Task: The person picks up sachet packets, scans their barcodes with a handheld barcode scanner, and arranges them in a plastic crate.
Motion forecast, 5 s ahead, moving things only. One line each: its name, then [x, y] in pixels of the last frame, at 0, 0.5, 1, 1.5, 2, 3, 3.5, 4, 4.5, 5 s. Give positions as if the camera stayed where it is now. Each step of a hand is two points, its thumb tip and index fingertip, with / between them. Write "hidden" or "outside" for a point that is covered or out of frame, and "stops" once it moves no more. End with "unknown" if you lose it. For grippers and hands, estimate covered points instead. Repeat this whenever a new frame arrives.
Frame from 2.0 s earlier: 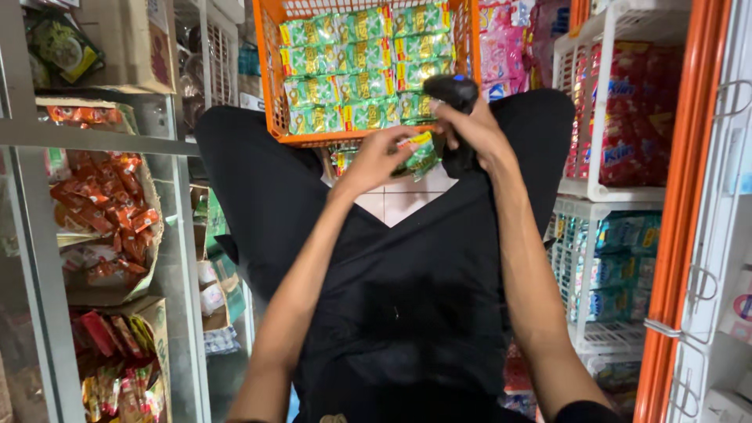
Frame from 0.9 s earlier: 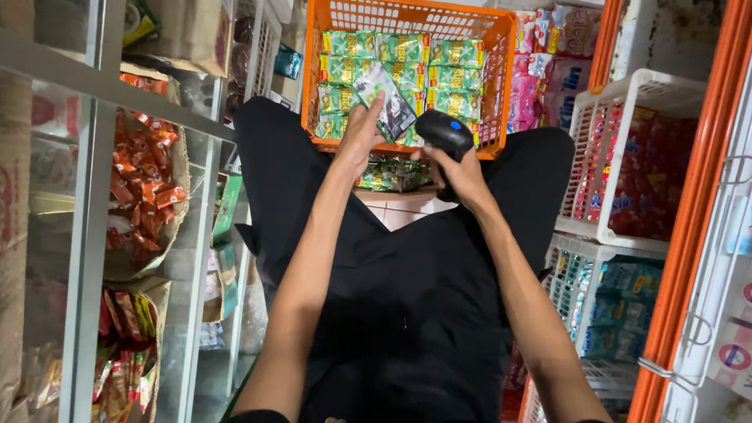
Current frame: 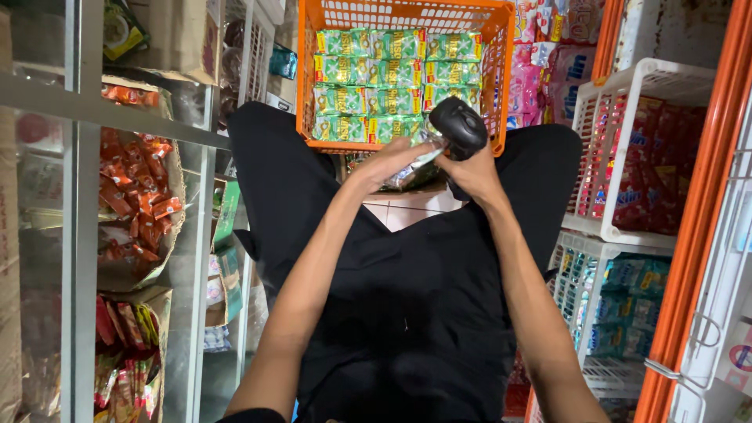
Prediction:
black handheld barcode scanner: [458, 132] [490, 111] [483, 91] [470, 106] [487, 157] [499, 170] [516, 157] [481, 44] [431, 43] [436, 38]
green sachet packet: [414, 167] [433, 141] [353, 50] [347, 44] stops
green sachet packet: hidden hidden hidden hidden hidden hidden [492, 163] [426, 37] outside outside
left hand: [431, 145]/[421, 158] [427, 177]/[419, 131] [349, 70]/[353, 27] [368, 90]/[361, 64] [412, 118]/[409, 120] [423, 190]/[428, 185] [461, 202]/[473, 195] [420, 35]/[418, 25] outside outside
right hand: [434, 152]/[450, 125] [455, 135]/[471, 126] [458, 96]/[467, 83] [447, 112]/[452, 113] [467, 151]/[471, 153] [478, 168]/[477, 174] [473, 157]/[487, 158] [455, 46]/[471, 34] [413, 54]/[417, 56] [418, 48]/[418, 50]

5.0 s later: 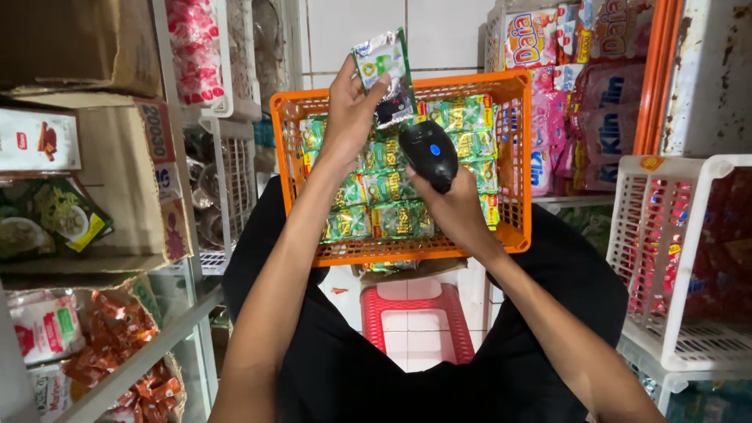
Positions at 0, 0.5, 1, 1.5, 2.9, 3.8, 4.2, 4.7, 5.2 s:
black handheld barcode scanner: [430, 156] [480, 125] [503, 101] [542, 96] [516, 364] [489, 337] [518, 329] [440, 382] [493, 344]
green sachet packet: [385, 79] [383, 140] [399, 120] [396, 119] hidden [397, 111] stops
green sachet packet: hidden hidden hidden hidden hidden hidden [403, 245] [411, 370] [448, 342]
left hand: [389, 78]/[377, 50] [408, 96]/[409, 105] [370, 157]/[397, 123] [384, 146]/[392, 138] [392, 253]/[372, 234] [389, 259]/[373, 226] [399, 256]/[394, 239] [412, 381]/[413, 356] [445, 378]/[448, 333]
right hand: [409, 174]/[410, 170] [447, 135]/[454, 139] [472, 116]/[473, 120] [512, 99]/[510, 104] [500, 365]/[502, 375] [466, 334]/[471, 342] [500, 324]/[498, 332] [429, 421]/[436, 377] [463, 348]/[463, 337]

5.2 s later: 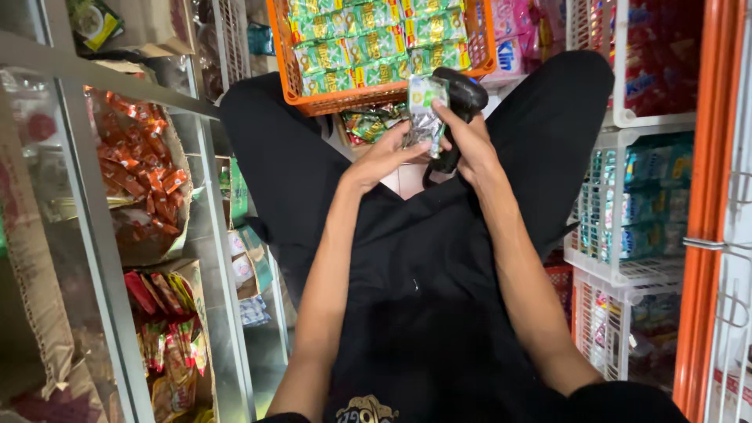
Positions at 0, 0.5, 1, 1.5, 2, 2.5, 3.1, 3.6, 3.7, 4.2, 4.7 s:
black handheld barcode scanner: [461, 101] [426, 114] [422, 114] [431, 102] [474, 90] [438, 79] [443, 76] [439, 76] [447, 74] [478, 84] [479, 93]
green sachet packet: [425, 115] [380, 65] [379, 64] [382, 70] [436, 93] [386, 88] [325, 60] [326, 53] [330, 40] [323, 54] [323, 54]
left hand: [426, 147]/[426, 120] [383, 88]/[391, 83] [382, 87]/[393, 82] [386, 81]/[391, 81] [441, 122]/[438, 81] [383, 119]/[364, 59] [333, 78]/[336, 72] [337, 68]/[337, 62] [347, 49]/[348, 32] [390, 129]/[386, 111] [412, 123]/[397, 111]
right hand: [436, 107]/[437, 107] [412, 129]/[415, 134] [409, 129]/[414, 132] [413, 112]/[418, 121] [452, 94]/[453, 99] [416, 91]/[416, 87] [427, 79]/[423, 83] [422, 84]/[420, 87] [432, 82]/[429, 88] [471, 77]/[457, 71] [471, 88]/[458, 81]

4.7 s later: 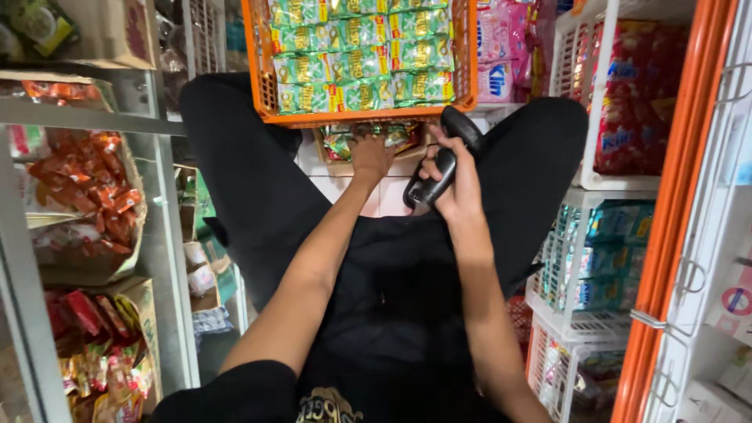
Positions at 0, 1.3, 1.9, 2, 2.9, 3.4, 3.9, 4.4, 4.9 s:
black handheld barcode scanner: [452, 146] [441, 140] [452, 130] [462, 130] [383, 153] [407, 135] [430, 126] [461, 125] [465, 135]
green sachet packet: hidden [383, 148] [405, 144] [419, 145] [335, 68] [335, 104] [388, 143] [397, 115] [426, 89]
left hand: [392, 150]/[380, 135] [360, 159]/[361, 153] [384, 188]/[374, 180] [384, 189]/[364, 189] [327, 78]/[305, 65] [324, 88]/[336, 88] [395, 120]/[384, 164] [392, 123]/[393, 98] [413, 86]/[416, 60]
right hand: [444, 141]/[434, 130] [434, 132]/[425, 136] [411, 142]/[423, 118] [422, 140]/[427, 118] [367, 170]/[372, 169] [385, 145]/[390, 148] [400, 136]/[413, 129] [434, 123]/[438, 124] [452, 133]/[452, 132]

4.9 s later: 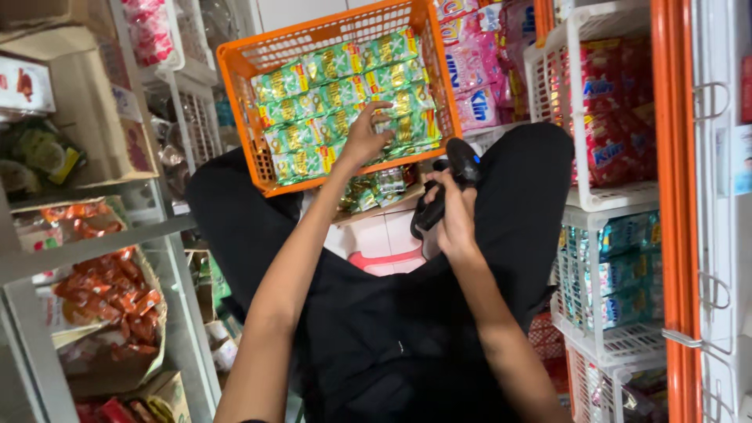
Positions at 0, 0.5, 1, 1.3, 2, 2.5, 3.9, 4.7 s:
black handheld barcode scanner: [454, 173] [449, 172] [440, 176] [438, 173] [434, 168] [453, 191] [406, 202] [391, 208]
green sachet packet: hidden hidden hidden hidden hidden [390, 190] [355, 190] [354, 178]
left hand: [395, 133]/[393, 108] [417, 140]/[420, 125] [428, 137]/[405, 160] [427, 137]/[420, 149] [361, 206]/[365, 215] [391, 205]/[396, 202] [354, 183]/[360, 181] [362, 184]/[366, 188]
right hand: [440, 174]/[441, 172] [437, 175]/[438, 175] [431, 176]/[428, 176] [428, 174]/[426, 176] [416, 167]/[416, 168] [439, 191]/[436, 191] [392, 219]/[400, 210] [378, 226]/[387, 216]

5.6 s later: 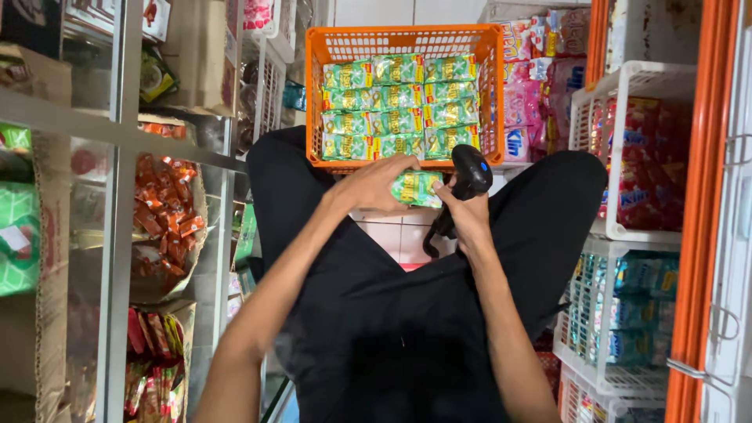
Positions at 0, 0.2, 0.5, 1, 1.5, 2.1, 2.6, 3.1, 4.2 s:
black handheld barcode scanner: [468, 176] [471, 170] [465, 163] [436, 147] [433, 154] [462, 164] [465, 166] [460, 168] [408, 182]
green sachet packet: [417, 188] [402, 142] [344, 87] [339, 96] [334, 97] [342, 96] stops
green sachet packet: hidden hidden hidden hidden hidden hidden [385, 179] [418, 180] [375, 112]
left hand: [410, 211]/[418, 170] [394, 165]/[397, 126] [347, 124]/[353, 89] [356, 135]/[355, 129] [350, 123]/[351, 116] [397, 202]/[403, 187] [401, 218]/[395, 191] [418, 193]/[414, 164] [369, 130]/[351, 116]
right hand: [433, 186]/[449, 181] [438, 176]/[453, 175] [436, 169]/[450, 168] [409, 160]/[422, 155] [416, 153]/[418, 162] [442, 161]/[443, 161] [445, 164]/[446, 168] [443, 173]/[457, 163] [396, 197]/[401, 190]

